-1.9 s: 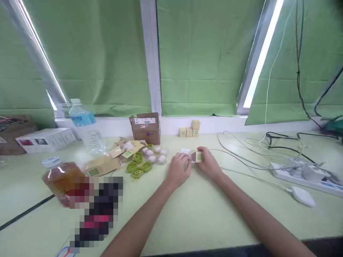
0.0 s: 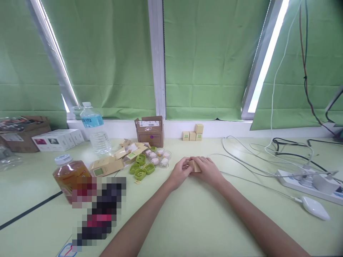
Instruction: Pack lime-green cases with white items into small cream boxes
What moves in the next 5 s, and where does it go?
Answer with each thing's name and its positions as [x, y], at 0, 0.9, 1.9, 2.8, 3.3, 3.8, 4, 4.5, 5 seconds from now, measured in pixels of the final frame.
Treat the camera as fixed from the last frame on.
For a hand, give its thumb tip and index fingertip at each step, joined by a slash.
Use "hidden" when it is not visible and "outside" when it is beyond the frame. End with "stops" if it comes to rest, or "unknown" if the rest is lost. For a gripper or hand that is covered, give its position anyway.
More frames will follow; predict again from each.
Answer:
small cream box with green label: [196, 166] [196, 167] [200, 164] [200, 163] [196, 164] [194, 164] [196, 163] [195, 161] [194, 156]
left hand: [194, 166]/[194, 162] [192, 168]/[197, 166] [192, 169]/[197, 166] [198, 165]/[197, 159] [197, 167]/[195, 164] [195, 170]/[195, 160] [194, 167]/[192, 164] [195, 164]/[189, 164] [194, 159]/[191, 154]
right hand: [191, 170]/[189, 161] [193, 170]/[192, 163] [196, 167]/[196, 160] [196, 167]/[196, 158] [195, 168]/[192, 159] [195, 167]/[193, 164] [194, 169]/[193, 157] [196, 164]/[199, 164] [196, 163]/[196, 158]

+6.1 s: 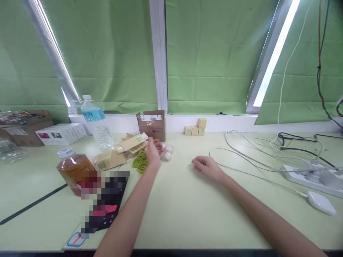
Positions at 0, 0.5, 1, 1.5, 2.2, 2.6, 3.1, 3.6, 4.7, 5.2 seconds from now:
small cream box with green label: [189, 131] [189, 131] [185, 132] [184, 131] [183, 136] [183, 134] [185, 152] [189, 159] [193, 154] [189, 158]
left hand: [152, 136]/[158, 142] [188, 146]/[189, 146] [185, 149]/[187, 148] [181, 147]/[182, 145] [178, 149]/[181, 146] [179, 149]/[182, 145] [182, 143]/[185, 145] [182, 154]/[183, 151] [189, 158]/[189, 151] [191, 158]/[191, 153]
right hand: [193, 160]/[193, 167] [190, 140]/[189, 138] [182, 135]/[182, 130] [185, 139]/[187, 132] [189, 150]/[192, 154] [180, 142]/[180, 138] [187, 159]/[191, 166] [190, 166]/[185, 152] [190, 160]/[191, 150] [189, 162]/[186, 151]

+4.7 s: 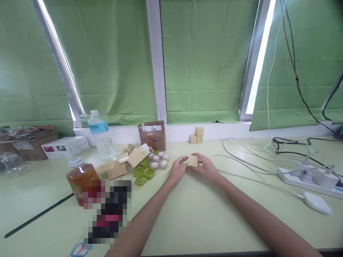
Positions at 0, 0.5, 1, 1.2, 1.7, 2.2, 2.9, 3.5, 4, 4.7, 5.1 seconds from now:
left hand: [190, 165]/[190, 158] [192, 165]/[191, 160] [193, 166]/[192, 162] [191, 168]/[192, 162] [192, 167]/[193, 162] [193, 167]/[194, 160] [192, 168]/[198, 161] [192, 167]/[194, 159] [187, 163]/[188, 159] [183, 162]/[187, 158] [191, 169]/[194, 171]
right hand: [191, 167]/[191, 157] [190, 170]/[187, 158] [194, 168]/[186, 158] [192, 169]/[186, 159] [191, 170]/[187, 159] [192, 171]/[189, 159] [191, 171]/[189, 158] [191, 171]/[188, 157] [190, 172]/[188, 161] [197, 169]/[192, 159] [199, 166]/[195, 157]

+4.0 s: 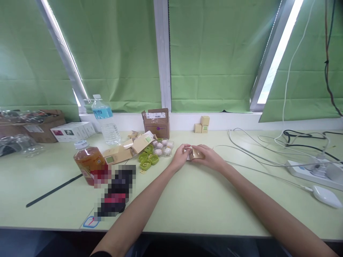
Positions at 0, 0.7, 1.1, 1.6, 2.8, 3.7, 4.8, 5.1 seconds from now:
small cream box with green label: [197, 153] [199, 150] [201, 149] [200, 151] [193, 148] [200, 144] [196, 148] [196, 148]
lime-green case: hidden hidden hidden hidden hidden [186, 150] [195, 148] [192, 152]
left hand: [190, 151]/[191, 146] [186, 149]/[190, 146] [193, 156]/[197, 158] [196, 155]/[198, 157] [188, 146]/[193, 149] [181, 139]/[188, 147] [192, 144]/[192, 148] [191, 142]/[193, 153]
right hand: [193, 160]/[191, 149] [200, 156]/[195, 147] [202, 154]/[198, 145] [203, 154]/[197, 146] [206, 150]/[189, 145] [198, 151]/[205, 135] [192, 153]/[193, 144] [191, 159]/[189, 148]

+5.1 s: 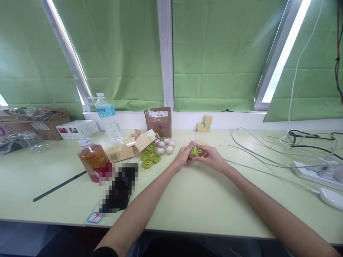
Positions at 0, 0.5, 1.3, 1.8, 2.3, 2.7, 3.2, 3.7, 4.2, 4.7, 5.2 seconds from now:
lime-green case: [195, 151] [192, 151] [202, 145] [200, 145] [200, 149] [198, 147] hidden hidden hidden [200, 146] [200, 146]
round white item: hidden hidden [198, 146] [196, 146] [192, 151] [194, 151] [195, 151] [196, 150] [197, 151] [197, 150] [195, 148]
clear plastic case cover: hidden [188, 153] [189, 152] [189, 149] [191, 152] [192, 151] [194, 152] [195, 152] [196, 152] [197, 152] [194, 150]
left hand: [194, 141]/[196, 152] [192, 141]/[191, 151] [194, 155]/[192, 148] [200, 149]/[199, 148] [197, 153]/[197, 149] [198, 153]/[198, 151] [201, 155]/[199, 151] [200, 153]/[198, 152] stops
right hand: [193, 158]/[191, 147] [196, 151]/[196, 154] [204, 141]/[205, 144] [202, 143]/[203, 145] [195, 149]/[194, 145] [198, 149]/[194, 143] [199, 149]/[194, 144] [204, 153]/[194, 146] [204, 154]/[195, 147] [204, 152]/[196, 148] [200, 146]/[195, 149]

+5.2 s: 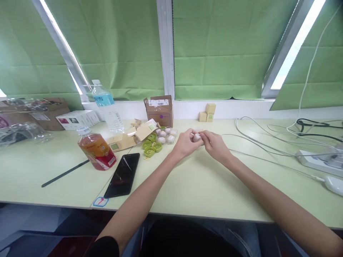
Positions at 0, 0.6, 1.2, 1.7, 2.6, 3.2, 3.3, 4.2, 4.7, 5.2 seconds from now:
lime-green case: [202, 135] [203, 134] [208, 134] [205, 135] [196, 136] stops
round white item: [197, 137] [198, 134] [197, 140] [197, 142] [196, 145] stops
clear plastic case cover: [196, 138] [195, 135] [195, 141] [194, 141] [196, 146] stops
left hand: [202, 141]/[198, 138] [200, 129]/[196, 132] [200, 142]/[200, 137] [201, 142]/[197, 131] [201, 131]/[198, 130] [198, 131]/[197, 129] [195, 129]/[195, 128] stops
right hand: [202, 135]/[197, 138] [201, 140]/[199, 129] [205, 137]/[206, 130] [201, 140]/[202, 131] [204, 135]/[198, 136] [199, 137]/[197, 137] [199, 136]/[198, 134] [203, 134]/[198, 135] [203, 134]/[199, 130] [203, 134]/[198, 133]

